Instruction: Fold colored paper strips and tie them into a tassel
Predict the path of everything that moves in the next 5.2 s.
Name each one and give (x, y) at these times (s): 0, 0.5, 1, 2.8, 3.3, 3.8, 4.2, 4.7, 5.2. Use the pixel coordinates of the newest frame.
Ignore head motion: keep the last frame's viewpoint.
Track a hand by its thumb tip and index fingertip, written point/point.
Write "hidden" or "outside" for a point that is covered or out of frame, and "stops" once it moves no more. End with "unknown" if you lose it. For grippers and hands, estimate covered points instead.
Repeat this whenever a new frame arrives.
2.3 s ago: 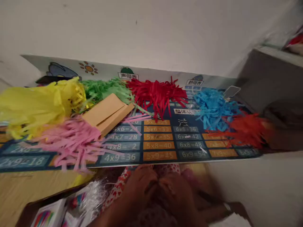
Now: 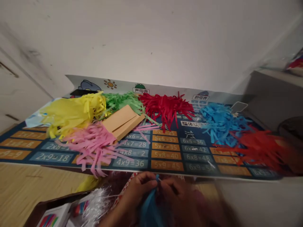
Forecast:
red fringed paper sheet: hidden hidden hidden (166, 106) (165, 97) (172, 84) (171, 92) (181, 96) (176, 98)
blue paper tassel: (151, 205) (151, 206) (152, 211) hidden hidden hidden hidden hidden hidden
right hand: (163, 181)/(161, 191) (164, 183)/(161, 190) (164, 186)/(160, 186) (163, 96)/(166, 95) (172, 86)/(173, 88) (177, 68)/(182, 77) (177, 80)/(181, 89) (193, 86)/(194, 95) (179, 101)/(177, 98)

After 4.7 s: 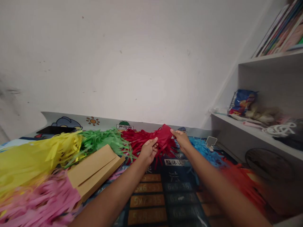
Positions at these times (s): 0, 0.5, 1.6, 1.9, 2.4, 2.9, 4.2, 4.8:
red fringed paper sheet: (163, 136) (158, 138) (160, 145) (162, 145) (176, 134) (173, 163) (161, 204) (143, 220)
left hand: (155, 137)/(156, 137) (158, 134)/(158, 137) (160, 139)/(159, 139) (159, 144)/(161, 142) (142, 134)/(141, 131) (169, 152)/(174, 134) (151, 218)/(155, 206) outside/(112, 199)
right hand: (172, 128)/(174, 135) (162, 141)/(160, 138) (159, 141)/(164, 145) (161, 142)/(164, 145) (194, 126)/(192, 129) (169, 145)/(166, 145) (190, 205)/(193, 187) (163, 222)/(148, 214)

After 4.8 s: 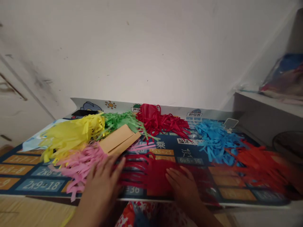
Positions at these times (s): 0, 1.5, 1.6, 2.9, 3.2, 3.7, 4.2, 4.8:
red fringed paper sheet: (159, 177) (163, 171) (169, 169) (162, 165) (164, 164) (159, 164) (161, 163) (161, 163)
left hand: (124, 176)/(134, 160) (152, 161)/(154, 161) (154, 165)/(155, 168) (154, 160)/(149, 166) (152, 162)/(154, 163) (155, 162)/(155, 163) (150, 159)/(150, 163) (152, 161)/(155, 163)
right hand: (174, 180)/(163, 173) (173, 162)/(176, 165) (181, 159)/(180, 156) (170, 163)/(174, 167) (173, 163)/(173, 161) (164, 165)/(166, 164) (172, 164)/(175, 167) (171, 164)/(172, 165)

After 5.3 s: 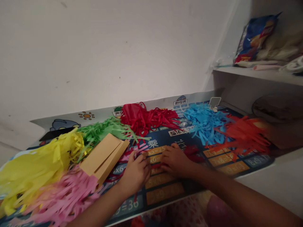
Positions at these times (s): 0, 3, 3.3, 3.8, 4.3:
red fringed paper sheet: (156, 165) hidden (155, 214) (158, 217) (160, 222)
right hand: (162, 165)/(164, 163) (185, 135)/(183, 136) (161, 209)/(160, 204) (164, 219)/(164, 211) (165, 223)/(164, 219)

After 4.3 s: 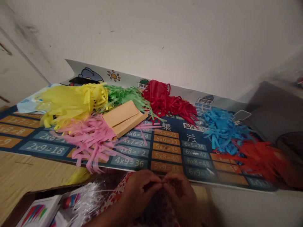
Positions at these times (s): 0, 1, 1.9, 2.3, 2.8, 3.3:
red fringed paper sheet: (162, 182) (163, 194) (140, 199) hidden hidden hidden
thin white string: hidden hidden hidden hidden (202, 202) outside
left hand: (160, 184)/(163, 185) (161, 194)/(164, 199) (148, 199)/(147, 203) (172, 220)/(175, 224) (168, 191)/(164, 195) unknown
right hand: (166, 185)/(166, 182) (167, 194)/(166, 195) (175, 202)/(173, 197) (176, 203)/(175, 206) outside outside

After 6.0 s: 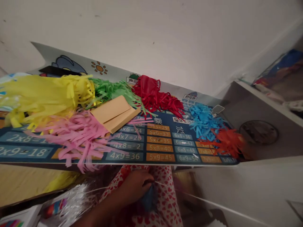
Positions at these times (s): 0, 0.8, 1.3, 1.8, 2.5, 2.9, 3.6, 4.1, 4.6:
tan paper envelope: (115, 113) hidden hidden (189, 111) stops
pink fringed paper sheet: hidden (88, 123) (88, 123) (88, 123) (88, 123) (86, 124) (90, 73) (159, 128) (169, 146)

